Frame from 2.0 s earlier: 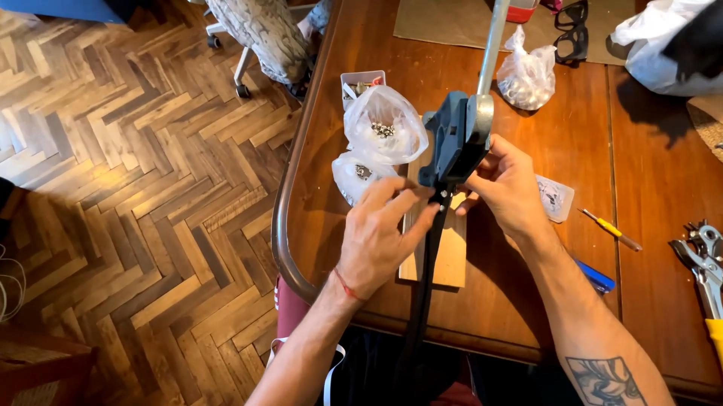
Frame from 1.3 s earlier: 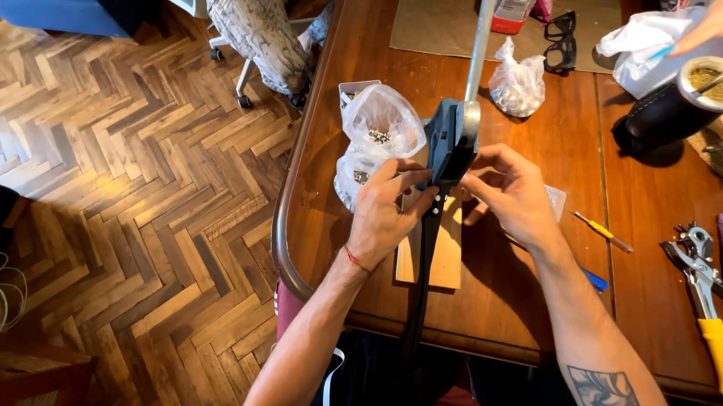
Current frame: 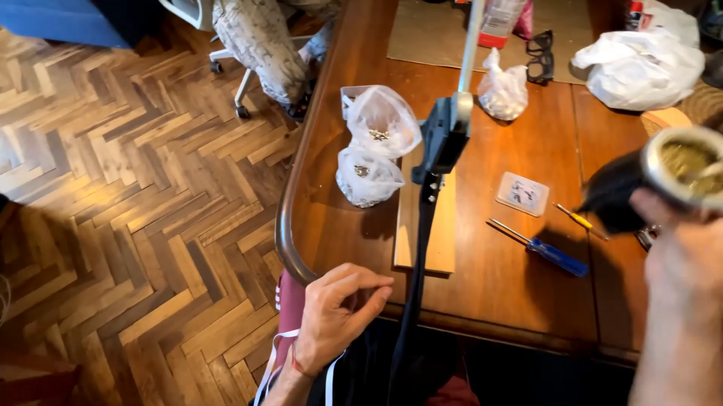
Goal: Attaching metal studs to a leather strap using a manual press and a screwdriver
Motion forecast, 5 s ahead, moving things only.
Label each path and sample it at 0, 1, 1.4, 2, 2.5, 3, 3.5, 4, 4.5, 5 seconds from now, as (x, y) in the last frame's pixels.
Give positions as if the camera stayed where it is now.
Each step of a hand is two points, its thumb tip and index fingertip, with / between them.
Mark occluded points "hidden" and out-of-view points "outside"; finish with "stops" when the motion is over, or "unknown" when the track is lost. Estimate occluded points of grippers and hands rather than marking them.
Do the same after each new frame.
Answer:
black studded leather strap: (420, 254) (420, 254) (420, 254) (420, 254) (420, 254) (420, 254) (420, 254) (428, 236) (423, 231) (422, 231)
black mate cup with metal straw: (655, 183) outside outside outside (602, 359) (677, 297) (688, 275) (682, 268) stops
left hand: (389, 288)/(391, 284) (401, 217)/(400, 215) (400, 217)/(395, 219) (398, 218)/(396, 220) (397, 218)/(398, 216) (398, 222)/(398, 219) (399, 217)/(397, 218) (427, 181)/(429, 154) (431, 145)/(430, 153) (431, 157)/(428, 159)
right hand: (633, 194)/(699, 148) outside/(536, 403) outside outside/(531, 400) (632, 394)/(602, 325) (656, 325)/(708, 268) (667, 290)/outside (649, 293)/(700, 258) outside outside

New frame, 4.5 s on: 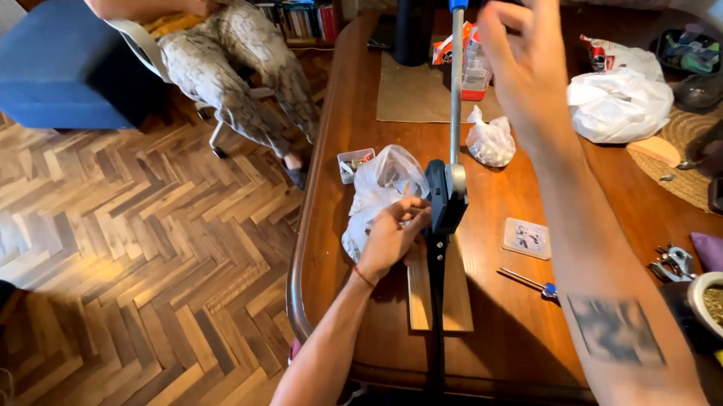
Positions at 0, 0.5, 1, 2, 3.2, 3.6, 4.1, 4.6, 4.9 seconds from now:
manual press with blue-handled lever: (448, 194) (446, 192) (444, 196) (436, 207) (432, 208) (446, 194) stops
left hand: (432, 209)/(432, 216) (433, 219)/(431, 221) (434, 219)/(435, 214) (432, 222)/(430, 228) (438, 219)/(437, 220) (433, 220)/(431, 214) (425, 228)/(417, 221) (429, 218)/(418, 206) (429, 216)/(421, 206)
right hand: (486, 22)/outside (443, 11)/(430, 12) unknown

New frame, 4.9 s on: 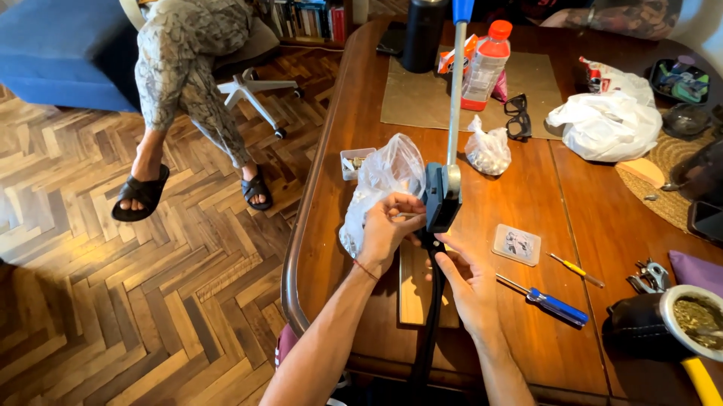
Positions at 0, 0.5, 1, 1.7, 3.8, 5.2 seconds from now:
right hand: (437, 255)/(435, 236) (435, 256)/(437, 230) (435, 258)/(441, 229) outside unknown

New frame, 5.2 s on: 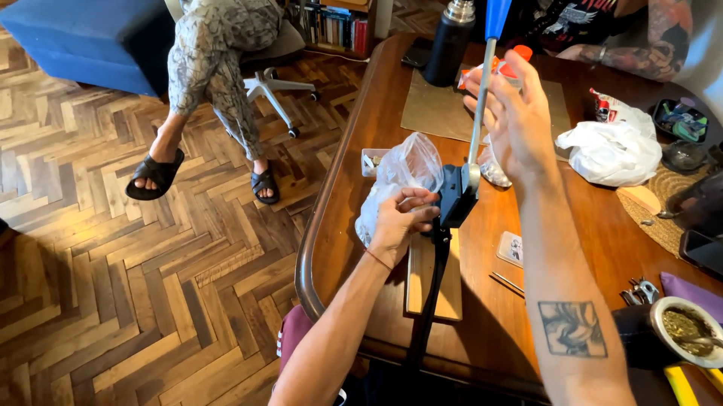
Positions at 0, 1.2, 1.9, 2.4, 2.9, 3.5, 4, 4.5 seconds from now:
black studded leather strap: (435, 284) (427, 286) (427, 282) (422, 284) (422, 286) (435, 281) (454, 306) (460, 322)
cylindrical metal press die: hidden hidden hidden hidden hidden hidden (469, 311) (477, 330)
left hand: (436, 210)/(425, 195) (438, 231)/(430, 228) (437, 231)/(433, 228) (434, 230)/(430, 228) (433, 225)/(428, 223) (459, 277)/(447, 256) (452, 308)/(449, 301) (457, 325)/(451, 325)
right hand: (497, 78)/(507, 57) (442, 231)/(443, 228) (437, 225)/(438, 228) (439, 236)/(436, 229) (433, 235)/(435, 231) (454, 273)/(460, 271) (462, 323)/(471, 305) (478, 339)/(477, 321)

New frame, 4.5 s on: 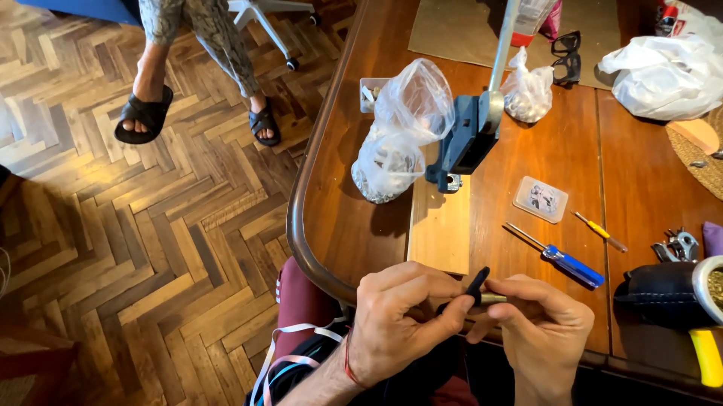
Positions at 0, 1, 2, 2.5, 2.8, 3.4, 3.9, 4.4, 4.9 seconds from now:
black studded leather strap: (472, 290) (437, 283) (410, 285) (415, 298) (416, 302) (416, 307) (419, 312) (427, 311) (426, 307)
small yellow screwdriver: (599, 231) (599, 231) (512, 275) (448, 308) (444, 305) (443, 310) (445, 311) (454, 311) hidden
cylindrical metal press die: (493, 299) (449, 284) (433, 273) (435, 281) (435, 282) (433, 285) (437, 288) (444, 287) (439, 282)
left hand: (468, 296)/(461, 296) (441, 290)/(433, 288) (428, 289)/(411, 295) (432, 304)/(414, 304) (435, 304)/(417, 305) (435, 310)/(417, 311) (434, 317)/(419, 313) (439, 318)/(424, 311) (436, 315)/(417, 312)
right hand: (492, 307)/(491, 285) (452, 295)/(459, 277) (540, 258)/(546, 264) (455, 311)/(454, 305) (451, 308)/(449, 303) (455, 306)/(448, 285) (452, 320)/(446, 302) (466, 321)/(451, 301) (455, 303)/(453, 294)

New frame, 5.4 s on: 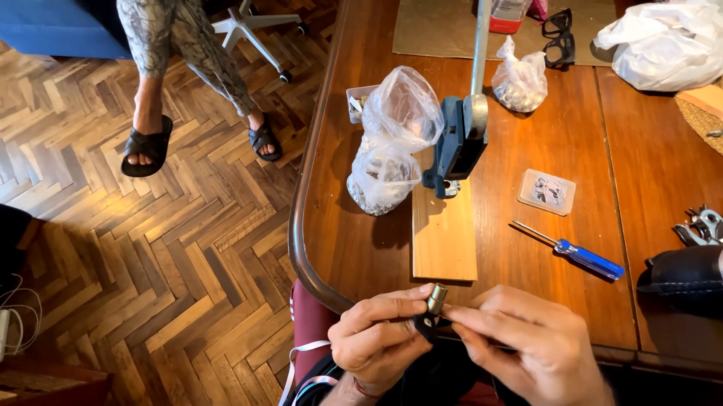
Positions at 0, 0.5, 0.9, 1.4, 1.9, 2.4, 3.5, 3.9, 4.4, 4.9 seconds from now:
black studded leather strap: (426, 326) (424, 324) (429, 325) (421, 318) (419, 314) (400, 307) (424, 301) (427, 300) (450, 317) (453, 356)
small yellow screwdriver: hidden hidden hidden hidden hidden hidden (579, 188) (576, 182) (583, 207) (583, 207)
cylindrical metal press die: (436, 298) (436, 294) (438, 296) (433, 292) (434, 289) (421, 285) (443, 291) (446, 291) hidden hidden
left hand: (435, 334)/(420, 329) (435, 329)/(420, 323) (436, 329)/(423, 325) (434, 324)/(418, 321) (434, 320)/(416, 319) (416, 304)/(401, 318) (437, 307)/(420, 316) (439, 307)/(423, 316) (461, 326)/(445, 329) (450, 348)/(452, 338)
right hand: (459, 331)/(450, 313) (452, 321)/(445, 305) (455, 321)/(446, 306) (449, 322)/(441, 305) (445, 319)/(440, 303) (477, 321)/(469, 303) (587, 191)/(586, 175) (599, 197)/(578, 175) (479, 344)/(471, 310) (470, 360)/(467, 336)

